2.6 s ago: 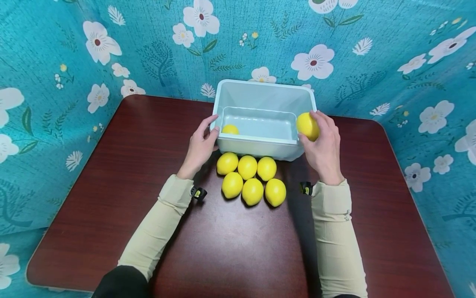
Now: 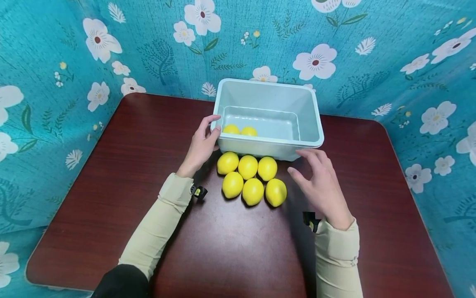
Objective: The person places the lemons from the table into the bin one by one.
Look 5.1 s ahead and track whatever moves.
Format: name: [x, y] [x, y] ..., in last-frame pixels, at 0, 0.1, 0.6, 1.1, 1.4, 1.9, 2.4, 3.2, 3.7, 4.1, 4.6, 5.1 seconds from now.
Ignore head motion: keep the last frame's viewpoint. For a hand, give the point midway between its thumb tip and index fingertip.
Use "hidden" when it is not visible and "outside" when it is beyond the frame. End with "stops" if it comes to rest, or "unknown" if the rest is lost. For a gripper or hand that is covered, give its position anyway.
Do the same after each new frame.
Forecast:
right hand: [299, 163] [294, 167] [279, 184] [276, 187] [276, 188] [277, 189] [277, 191] [277, 191] [274, 193] [274, 193] [278, 186] [280, 185]

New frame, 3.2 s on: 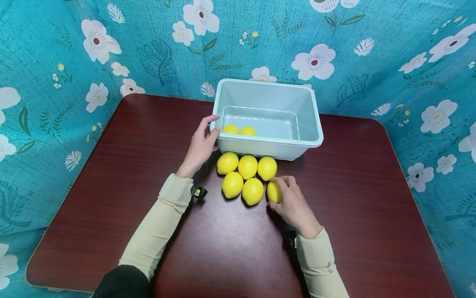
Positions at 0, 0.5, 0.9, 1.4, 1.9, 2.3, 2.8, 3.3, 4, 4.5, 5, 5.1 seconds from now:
yellow lemon: [276, 192] [271, 193] [272, 194] [277, 186] [279, 185] [284, 183] [288, 173] [292, 172] [292, 169] stops
right hand: [275, 192] [272, 194] [273, 194] [276, 187] [279, 186] [284, 182] [288, 172] [291, 171] [292, 168] stops

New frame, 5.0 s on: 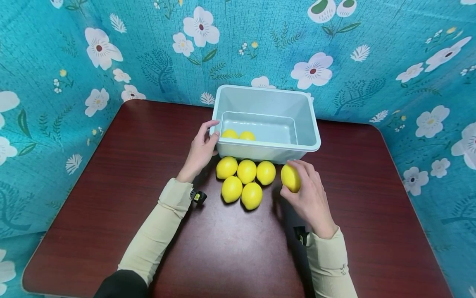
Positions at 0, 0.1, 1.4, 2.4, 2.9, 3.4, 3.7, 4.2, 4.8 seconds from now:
yellow lemon: [292, 178] [292, 178] [292, 178] [293, 176] [293, 174] [295, 170] [297, 166] [298, 164] [299, 162]
right hand: [290, 175] [290, 175] [292, 175] [291, 173] [291, 172] [293, 167] [295, 163] [297, 161] [298, 159]

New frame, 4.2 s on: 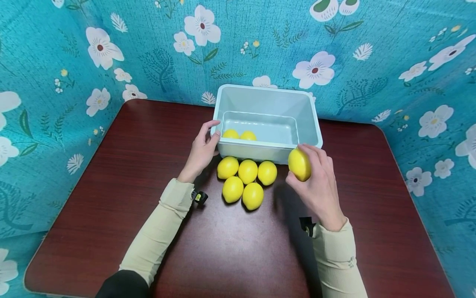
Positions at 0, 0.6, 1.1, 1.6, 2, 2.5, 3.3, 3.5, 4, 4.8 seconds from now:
yellow lemon: [300, 164] [301, 162] [303, 158] [306, 153] [308, 148] [312, 141] [313, 135] [313, 134] stops
right hand: [299, 160] [300, 158] [303, 154] [305, 149] [307, 144] [311, 138] [313, 132] stops

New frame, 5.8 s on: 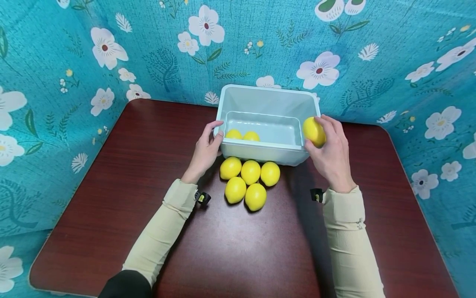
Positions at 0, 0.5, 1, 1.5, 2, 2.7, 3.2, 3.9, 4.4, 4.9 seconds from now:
yellow lemon: [315, 132] [314, 132] [314, 132] [313, 132] [312, 132] [238, 123] stops
right hand: [315, 128] [314, 129] [314, 129] [313, 129] [312, 130] [316, 130] [312, 135] [305, 141] [288, 165] [275, 173]

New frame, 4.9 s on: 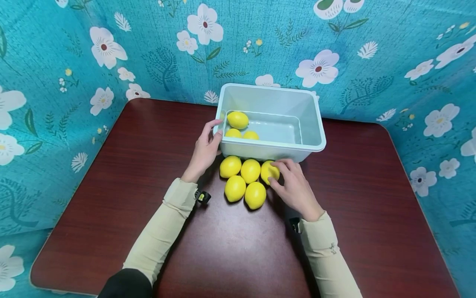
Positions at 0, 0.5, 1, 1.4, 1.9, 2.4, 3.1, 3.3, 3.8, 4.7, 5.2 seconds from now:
yellow lemon: [270, 172] [271, 173] [271, 178] [274, 179] [282, 181] stops
right hand: [275, 172] [272, 173] [269, 180] [273, 178] [280, 182] stops

